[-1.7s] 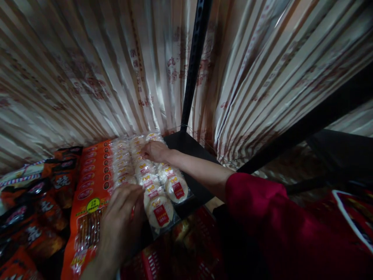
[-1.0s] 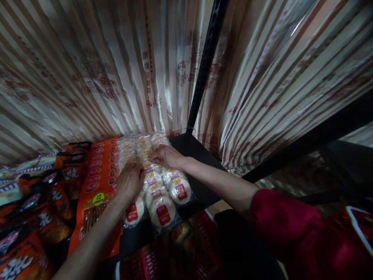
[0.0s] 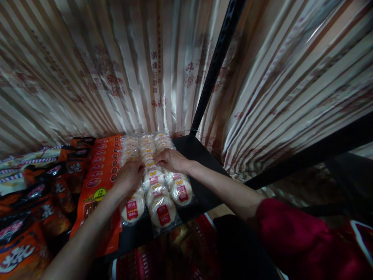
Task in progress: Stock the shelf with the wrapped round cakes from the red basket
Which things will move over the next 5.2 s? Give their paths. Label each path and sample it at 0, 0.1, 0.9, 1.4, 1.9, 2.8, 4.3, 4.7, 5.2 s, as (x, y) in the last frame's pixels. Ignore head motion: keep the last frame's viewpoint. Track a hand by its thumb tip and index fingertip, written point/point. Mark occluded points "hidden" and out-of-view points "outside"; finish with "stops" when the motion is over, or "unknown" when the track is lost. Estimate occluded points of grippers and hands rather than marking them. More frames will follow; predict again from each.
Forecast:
left hand: (143, 168)/(145, 170) (143, 168)/(144, 170) (142, 167)/(143, 168) (143, 166)/(143, 168) (143, 166)/(143, 168) (144, 172)/(144, 173) (146, 176)/(145, 178) stops
right hand: (160, 163)/(157, 168) (159, 163)/(157, 167) (157, 161)/(156, 163) (156, 179)/(159, 179) (157, 178)/(159, 176) (156, 172)/(159, 172) (159, 190)/(160, 181) (162, 194)/(166, 190) (165, 189)/(167, 190)

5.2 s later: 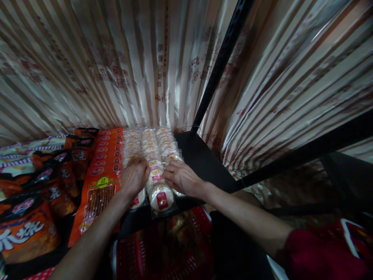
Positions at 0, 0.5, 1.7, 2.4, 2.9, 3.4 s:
wrapped round cake with red label: (161, 198) (159, 191) stops
left hand: (147, 167)/(146, 169) (148, 167)/(147, 169) (148, 174)/(147, 177) (149, 174)/(148, 176) (154, 148)/(155, 150) (157, 130)/(159, 130)
right hand: (165, 179)/(167, 181) (163, 174)/(165, 174) (164, 171)/(163, 172) (164, 169)/(163, 169) (176, 134)/(173, 134) (174, 128)/(173, 132)

